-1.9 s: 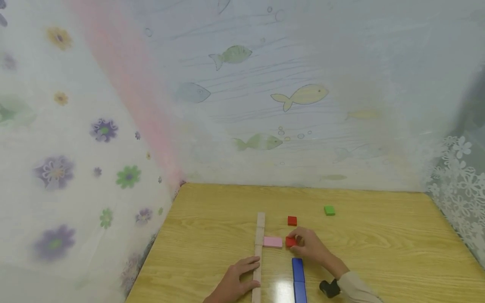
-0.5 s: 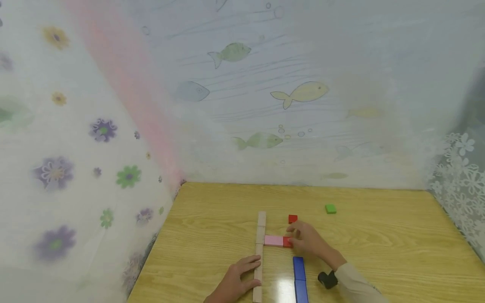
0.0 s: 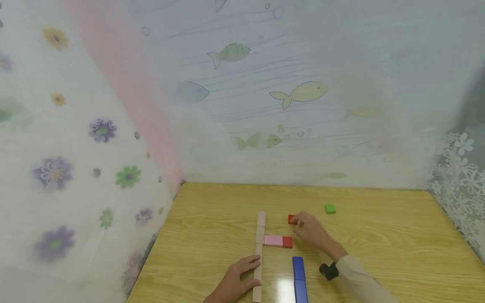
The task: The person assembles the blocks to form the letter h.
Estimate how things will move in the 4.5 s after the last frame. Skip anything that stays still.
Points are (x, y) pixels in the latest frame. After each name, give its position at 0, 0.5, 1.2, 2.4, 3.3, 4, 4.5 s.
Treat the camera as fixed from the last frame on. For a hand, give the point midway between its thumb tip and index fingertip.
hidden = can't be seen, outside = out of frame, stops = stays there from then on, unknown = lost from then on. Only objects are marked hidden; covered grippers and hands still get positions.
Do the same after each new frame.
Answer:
red square block: (293, 219) (292, 219) (293, 219) (301, 226) (302, 234) (299, 241) (296, 243)
right hand: (290, 227) (291, 221) (290, 220) (298, 227) (299, 236) (296, 242) (293, 245)

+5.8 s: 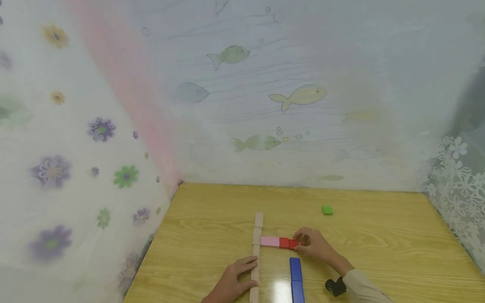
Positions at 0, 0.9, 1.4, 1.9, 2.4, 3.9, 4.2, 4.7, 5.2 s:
green square block: (327, 210) (327, 210) (326, 210) (327, 210) (328, 213) (317, 231) (312, 237) (307, 241) (301, 247)
right hand: (291, 243) (306, 222) (319, 211) (321, 210) (324, 213) (313, 232) (308, 237) (304, 241) (296, 248)

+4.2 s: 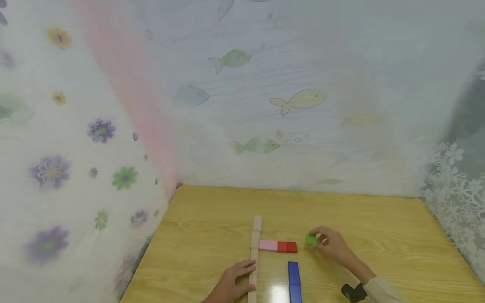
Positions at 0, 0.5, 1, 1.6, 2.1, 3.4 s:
green square block: (311, 240) (306, 244) (299, 250) (295, 253) stops
right hand: (307, 240) (302, 244) (295, 251) (292, 254) (291, 257) (291, 253)

